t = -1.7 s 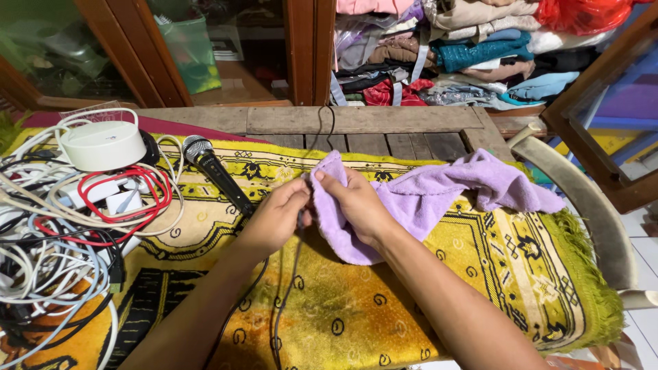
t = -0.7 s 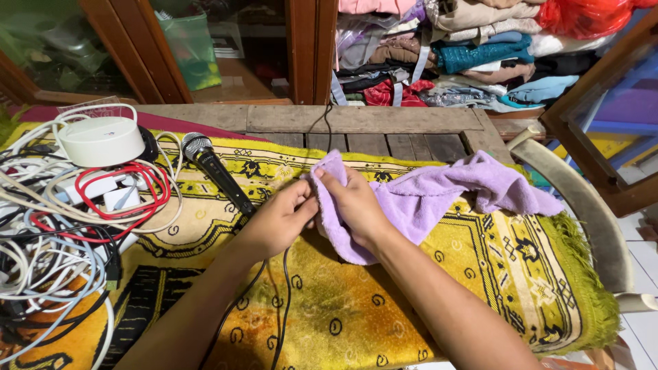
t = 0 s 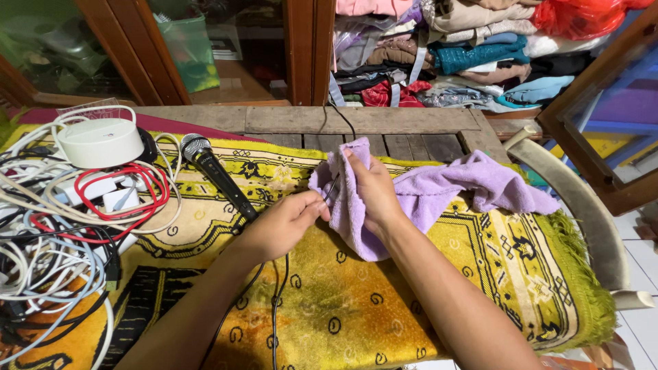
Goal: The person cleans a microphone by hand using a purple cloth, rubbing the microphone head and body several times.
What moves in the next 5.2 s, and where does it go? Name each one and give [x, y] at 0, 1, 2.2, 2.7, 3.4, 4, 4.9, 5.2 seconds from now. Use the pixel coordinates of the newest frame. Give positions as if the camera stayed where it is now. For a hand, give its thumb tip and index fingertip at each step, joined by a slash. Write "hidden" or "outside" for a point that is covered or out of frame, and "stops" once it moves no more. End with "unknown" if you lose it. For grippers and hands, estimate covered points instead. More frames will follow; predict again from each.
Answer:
black microphone cable: [293, 232] [293, 234] [297, 229] [297, 228] [308, 231] [287, 229] [290, 232] [304, 231]
left hand: [322, 208]/[322, 220] [318, 199]/[318, 208] [318, 200]/[318, 204] [314, 197]/[322, 204] [320, 207]/[330, 215] [313, 200]/[321, 201] [314, 200]/[319, 203] [317, 216]/[319, 223]
right hand: [348, 150]/[337, 162] [322, 171]/[313, 182] [329, 168]/[318, 177] [322, 173]/[315, 180] [352, 151]/[337, 161] [321, 175]/[312, 180] [322, 173]/[315, 181] [354, 151]/[340, 158]

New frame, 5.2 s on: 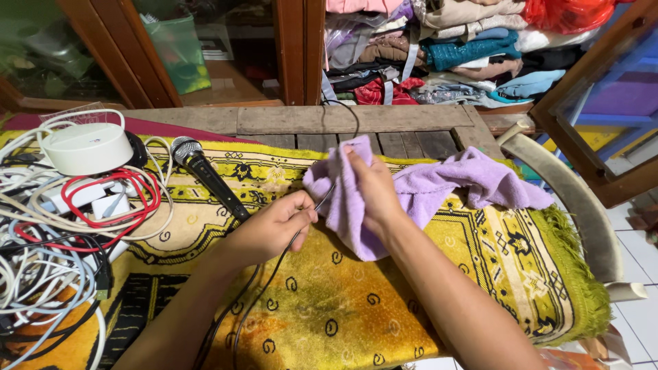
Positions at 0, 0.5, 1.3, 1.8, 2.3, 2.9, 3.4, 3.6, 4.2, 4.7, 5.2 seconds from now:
black microphone cable: [298, 231] [290, 231] [292, 232] [293, 226] [289, 223] [288, 234] [290, 232] [295, 233] [282, 226] [285, 232] [298, 223]
left hand: [311, 215]/[313, 223] [314, 211]/[318, 219] [313, 211]/[310, 220] [310, 202]/[312, 215] [303, 193]/[310, 200] [307, 198]/[317, 206] [312, 210]/[309, 224] [311, 201]/[315, 218] [307, 199]/[305, 218] [311, 214]/[307, 229] [302, 191]/[315, 208]
right hand: [347, 149]/[333, 156] [348, 149]/[333, 157] [346, 149]/[332, 155] [356, 142]/[344, 153] [343, 151]/[337, 161] [318, 165]/[313, 171] [347, 142]/[336, 151] [322, 168]/[315, 172] [325, 164]/[316, 169] [341, 153]/[331, 160] [324, 162]/[321, 168]

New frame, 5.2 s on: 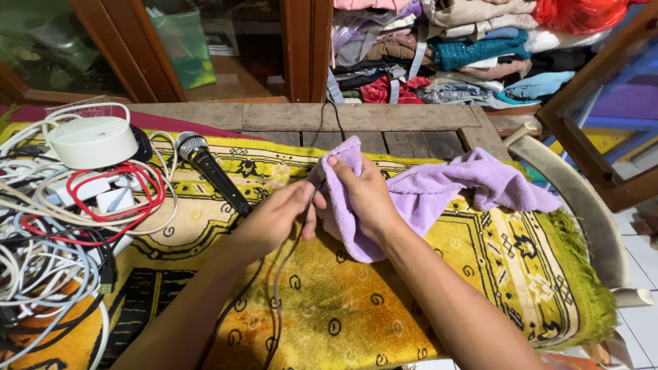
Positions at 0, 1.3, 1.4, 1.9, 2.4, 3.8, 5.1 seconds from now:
black microphone cable: [303, 221] [313, 225] [307, 226] [296, 222] [285, 228] [283, 223] [294, 227]
left hand: [307, 189]/[321, 207] [322, 207]/[327, 224] [322, 198]/[329, 210] [317, 203]/[310, 219] [307, 189]/[306, 207] [311, 200]/[311, 210] [320, 200]/[319, 212]
right hand: [330, 160]/[326, 166] [348, 154]/[339, 163] [327, 166]/[321, 173] [348, 152]/[337, 158] [318, 171]/[316, 173] [340, 158]/[331, 162] [328, 165]/[319, 170]

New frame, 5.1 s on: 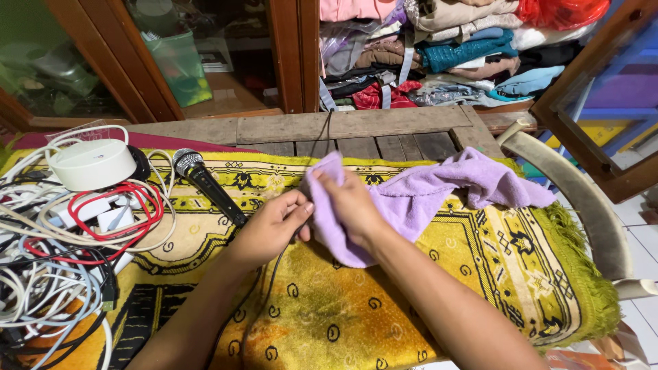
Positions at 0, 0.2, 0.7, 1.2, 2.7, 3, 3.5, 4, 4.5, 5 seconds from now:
black microphone cable: [288, 235] [284, 237] [299, 255] [283, 236] [292, 220] [284, 230] [289, 229] stops
left hand: [312, 207]/[312, 219] [313, 209]/[307, 221] [321, 227]/[318, 238] [311, 209]/[304, 221] [306, 205]/[302, 196] [305, 203]/[301, 197] [311, 222]/[308, 209] [307, 206]/[317, 218] [309, 208]/[315, 216] [320, 209]/[326, 221]
right hand: [319, 173]/[310, 178] [320, 170]/[314, 176] [306, 185]/[305, 179] [321, 167]/[313, 173] [352, 151]/[336, 160] [322, 168]/[311, 177] [354, 148]/[341, 156] [352, 150]/[337, 158] [351, 149]/[336, 162] [330, 165]/[319, 173]

